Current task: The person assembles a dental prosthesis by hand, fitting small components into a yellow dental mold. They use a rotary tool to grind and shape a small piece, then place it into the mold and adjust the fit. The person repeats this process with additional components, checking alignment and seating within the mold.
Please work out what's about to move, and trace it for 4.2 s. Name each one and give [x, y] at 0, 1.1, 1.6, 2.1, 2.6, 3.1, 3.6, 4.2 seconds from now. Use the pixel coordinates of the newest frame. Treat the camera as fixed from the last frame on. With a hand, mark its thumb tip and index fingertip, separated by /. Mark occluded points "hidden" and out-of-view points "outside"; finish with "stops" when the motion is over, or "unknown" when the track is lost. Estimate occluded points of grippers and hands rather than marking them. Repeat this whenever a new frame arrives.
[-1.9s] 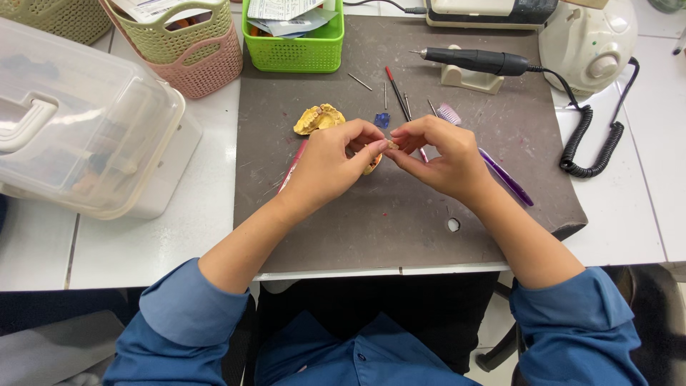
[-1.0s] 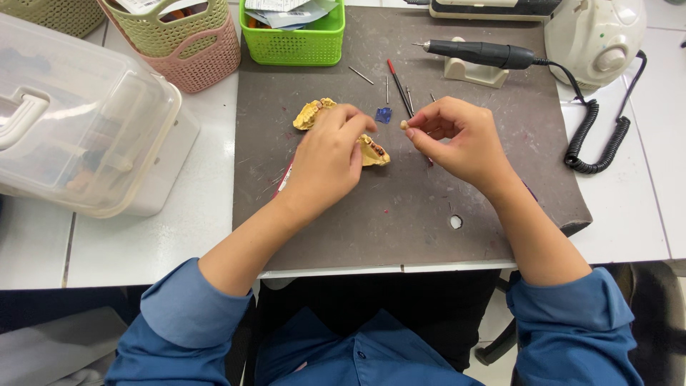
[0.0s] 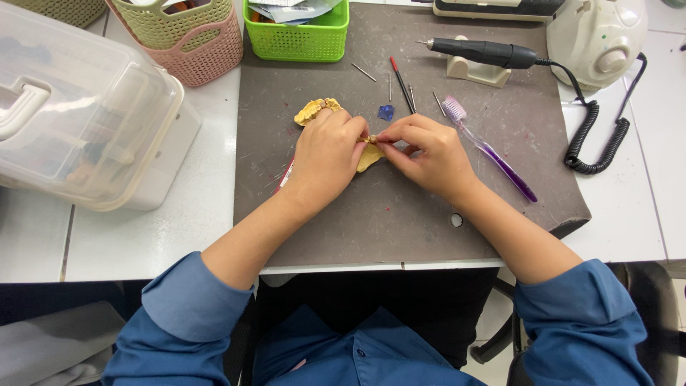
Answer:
small yellow dental mold: [369, 154] [360, 153] [357, 154] [358, 155] [359, 155] [363, 145] [375, 132] [381, 145]
small tooth-colored dental bridge: [372, 139] [361, 135] [359, 138] [359, 140] [365, 142] [376, 139] [386, 138] [389, 154]
left hand: [365, 145]/[361, 137] [357, 142]/[352, 135] [352, 145]/[349, 138] [353, 146]/[348, 139] [355, 148]/[353, 134] [377, 153]/[366, 126] [388, 150]/[385, 110] [393, 166]/[392, 124]
right hand: [383, 146]/[380, 135] [375, 145]/[369, 134] [371, 145]/[367, 134] [371, 144]/[367, 132] [373, 150]/[368, 134] [384, 145]/[386, 131] [390, 142]/[401, 131] [395, 152]/[404, 147]

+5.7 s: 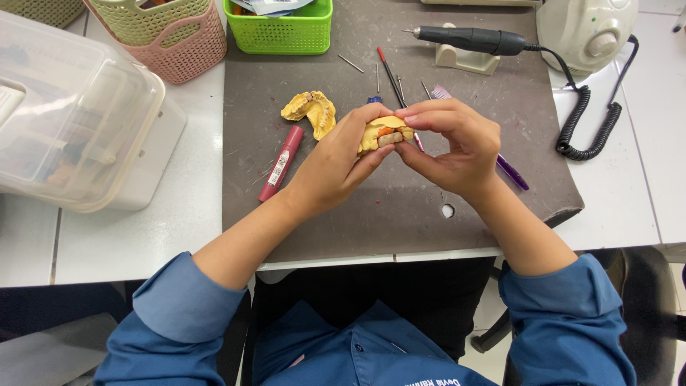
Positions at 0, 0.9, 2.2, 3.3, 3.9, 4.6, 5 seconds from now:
small yellow dental mold: [383, 132] [387, 166] [373, 140] [384, 159] [371, 154] [376, 149] [376, 148]
small tooth-colored dental bridge: [390, 138] [391, 174] [383, 123] [392, 156] [377, 145] [386, 150] [386, 148]
left hand: [391, 150]/[389, 113] [392, 182]/[393, 144] [350, 107]/[393, 139] [413, 193]/[400, 103] [404, 167]/[369, 126] [389, 160]/[395, 101] [388, 164]/[391, 105]
right hand: [397, 141]/[409, 117] [396, 177]/[434, 169] [401, 127]/[408, 112] [403, 134]/[408, 122] [401, 150]/[390, 144] [390, 158]/[394, 146] [389, 158]/[393, 144]

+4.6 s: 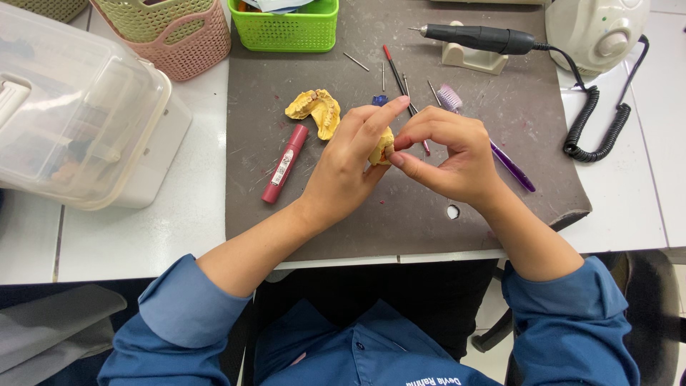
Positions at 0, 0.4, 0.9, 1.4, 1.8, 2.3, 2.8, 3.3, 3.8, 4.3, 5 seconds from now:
small yellow dental mold: [382, 149] [382, 148] [383, 149] [381, 149] [379, 144] [375, 141] [374, 143] [372, 145] [372, 145] [380, 150] [356, 132]
small tooth-colored dental bridge: [391, 150] [391, 148] [392, 149] [390, 147] [388, 140] [384, 136] [382, 140] [390, 142] [417, 119] [407, 114] [384, 137]
left hand: [394, 160]/[402, 101] [393, 164]/[398, 104] [391, 162]/[400, 125] [390, 164]/[397, 114] [399, 163]/[391, 105] [396, 160]/[385, 102] [393, 165]/[384, 107] [384, 165]/[378, 121] [385, 165]/[379, 124] [390, 172]/[388, 120] [384, 150]/[390, 114]
right hand: [395, 158]/[399, 146] [394, 158]/[399, 144] [396, 157]/[398, 144] [397, 153]/[397, 139] [405, 141]/[399, 128] [404, 139]/[395, 126] [403, 130]/[395, 126] [392, 154]/[385, 146] [427, 116]/[414, 128] [409, 125]/[410, 111] [395, 145]/[393, 130]

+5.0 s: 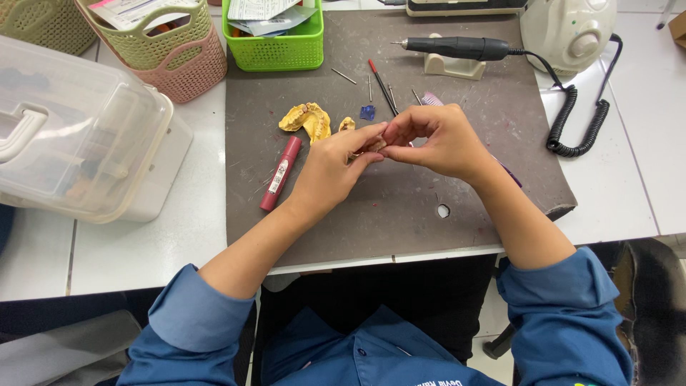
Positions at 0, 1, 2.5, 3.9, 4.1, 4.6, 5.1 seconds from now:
small tooth-colored dental bridge: [378, 145] hidden [426, 204] [412, 216] stops
black rotary tool handpiece: [458, 47] [525, 50] [602, 277] [500, 295] stops
left hand: [379, 157]/[383, 123] [389, 181]/[394, 173] [421, 212]/[432, 204] [415, 219]/[415, 210] stops
right hand: [390, 152]/[386, 138] [544, 7]/[512, 38] [531, 223]/[568, 227] [427, 239]/[446, 233] stops

